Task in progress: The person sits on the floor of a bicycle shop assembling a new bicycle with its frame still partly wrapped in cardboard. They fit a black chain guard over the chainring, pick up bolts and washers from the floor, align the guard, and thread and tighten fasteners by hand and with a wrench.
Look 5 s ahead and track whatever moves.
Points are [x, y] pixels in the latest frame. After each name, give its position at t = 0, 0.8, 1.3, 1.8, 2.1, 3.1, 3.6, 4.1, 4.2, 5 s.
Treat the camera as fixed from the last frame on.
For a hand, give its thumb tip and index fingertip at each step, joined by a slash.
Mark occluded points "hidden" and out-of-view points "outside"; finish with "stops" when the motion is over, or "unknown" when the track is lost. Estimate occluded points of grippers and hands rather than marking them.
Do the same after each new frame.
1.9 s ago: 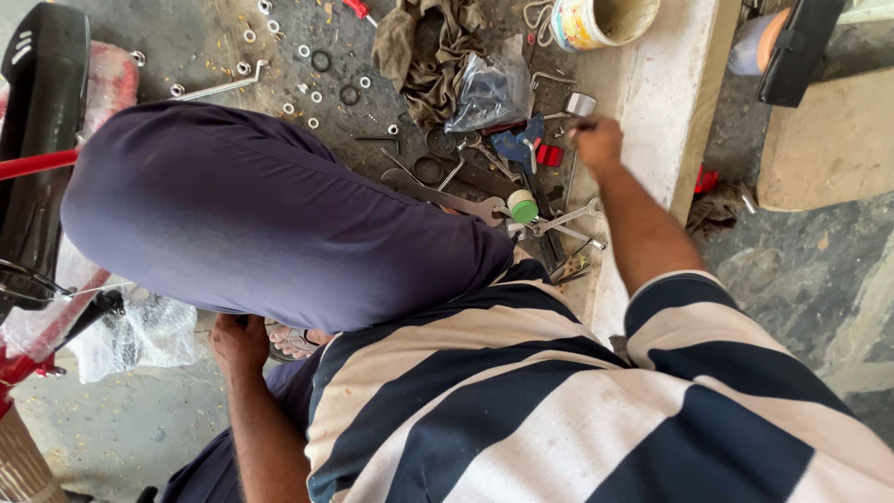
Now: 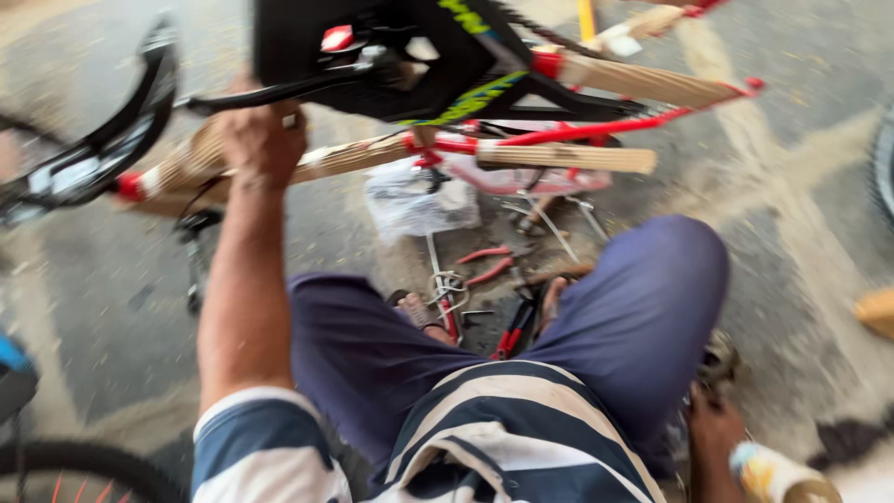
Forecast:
black chain guard with green lettering: [412, 59] [412, 59] [412, 59] [412, 59] [412, 59] [379, 47] [373, 43] stops
small silver bolt: hidden hidden hidden hidden [621, 136] [608, 116] [612, 114] [616, 110] stops

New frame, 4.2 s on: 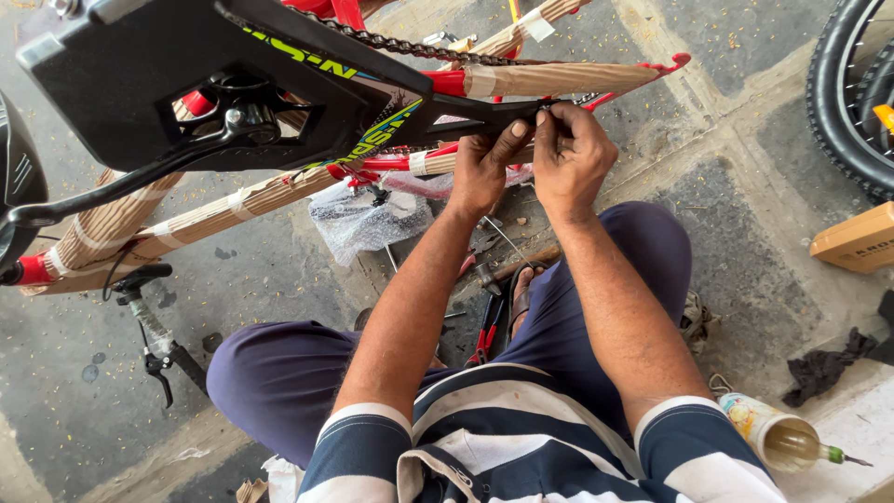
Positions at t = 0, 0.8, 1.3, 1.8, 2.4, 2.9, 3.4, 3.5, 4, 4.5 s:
black chain guard with green lettering: [265, 84] [278, 83] [283, 85] [288, 84] [318, 65] stops
left hand: [521, 127]/[532, 121] [526, 126]/[535, 118] [528, 124]/[537, 116] [528, 127]/[537, 117] [535, 127]/[543, 118] [536, 123]/[543, 102] [535, 123]/[542, 107] [536, 123]/[542, 110] [539, 122]/[541, 98] [541, 122]/[544, 106]
right hand: [543, 112]/[553, 112] [545, 111]/[555, 109] [547, 110]/[557, 111] [551, 109]/[560, 112] [556, 113]/[563, 108] [553, 113]/[559, 107] [561, 112]/[563, 102] stops

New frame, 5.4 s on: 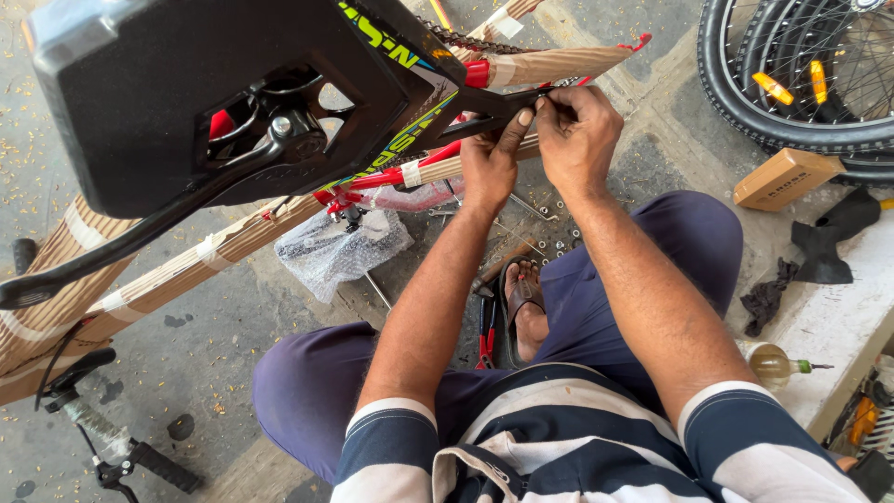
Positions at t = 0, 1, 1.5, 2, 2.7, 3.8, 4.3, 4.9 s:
black chain guard with green lettering: [279, 89] [279, 96] [275, 100] [259, 119] [240, 133] [252, 117] [269, 103] [276, 97]
left hand: [527, 116]/[522, 100] [527, 118]/[527, 103] [525, 118]/[528, 100] [518, 124]/[518, 109] [513, 128]/[511, 118] [517, 120]/[519, 115] [521, 116]/[525, 106] [521, 115]/[525, 101]

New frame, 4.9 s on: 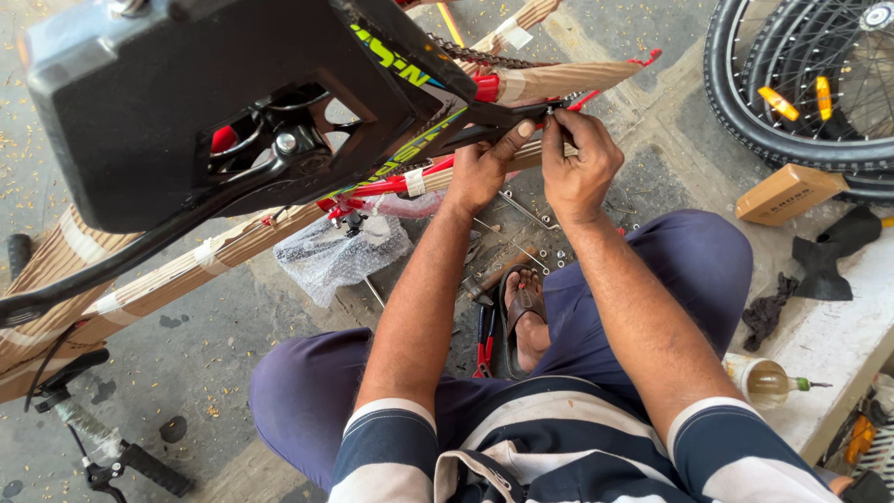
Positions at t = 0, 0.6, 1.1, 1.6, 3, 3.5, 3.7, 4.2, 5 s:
black chain guard with green lettering: [279, 102] [278, 105] [279, 106] [282, 103] [281, 104] [282, 102] [277, 109] [226, 177] [199, 210]
left hand: [528, 127]/[532, 113] [527, 129]/[530, 112] [527, 129]/[531, 118] [528, 128]/[534, 114] [527, 128]/[533, 114] [528, 130]/[531, 112] [528, 131]/[530, 125] [515, 151]/[513, 135] [511, 162]/[507, 137]
right hand: [553, 118]/[561, 109] [552, 118]/[559, 108] [552, 116]/[558, 104] [554, 117]/[562, 107] [550, 115]/[558, 107] [553, 120]/[559, 108] [553, 120]/[565, 109] [546, 127]/[562, 107] [538, 133]/[558, 113]

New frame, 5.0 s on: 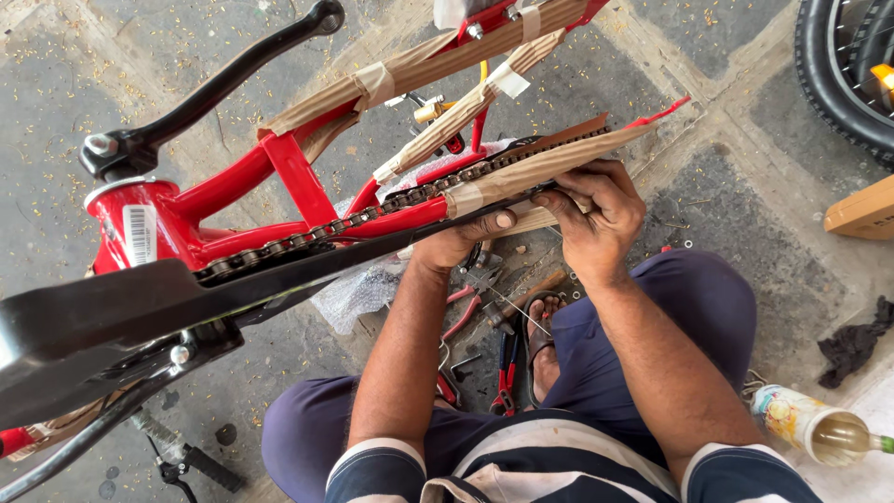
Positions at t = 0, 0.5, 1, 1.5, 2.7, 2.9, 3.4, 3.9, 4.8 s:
black chain guard with green lettering: [189, 307] [199, 280] [217, 245] [227, 220] [200, 324] [194, 315] [215, 266] [224, 235] [214, 247]
left hand: [510, 222]/[510, 188] [507, 205]/[505, 182] [511, 201]/[513, 181] [515, 200]/[520, 179] [520, 221]/[515, 184] [527, 214]/[524, 187] [523, 202]/[522, 180] stops

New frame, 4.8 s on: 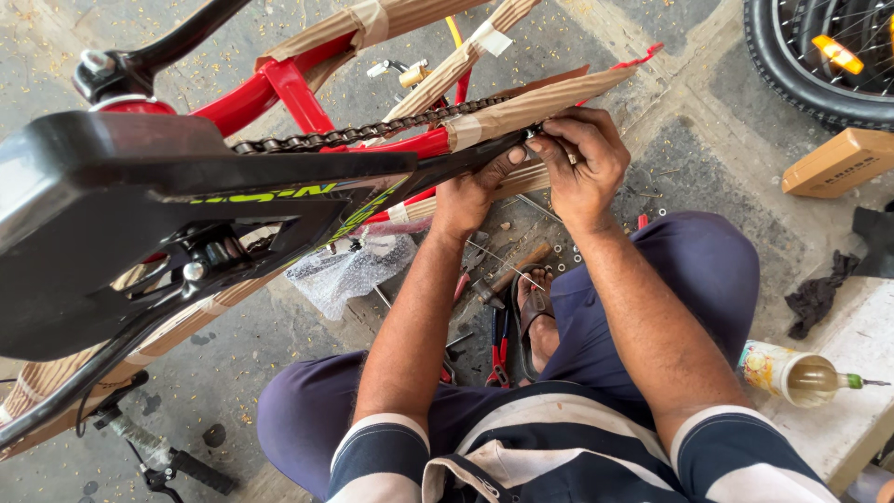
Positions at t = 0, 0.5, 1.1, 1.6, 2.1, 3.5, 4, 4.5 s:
black chain guard with green lettering: [203, 217] [199, 232] [181, 293] [174, 305] [184, 256] hidden [204, 237] [165, 303]
small silver bolt: [532, 133] [530, 137] hidden hidden hidden hidden hidden [524, 152]
left hand: [517, 157]/[512, 136] [515, 165]/[509, 154] [517, 167]/[504, 137] [521, 176]/[511, 153] [507, 169]/[499, 148] unknown

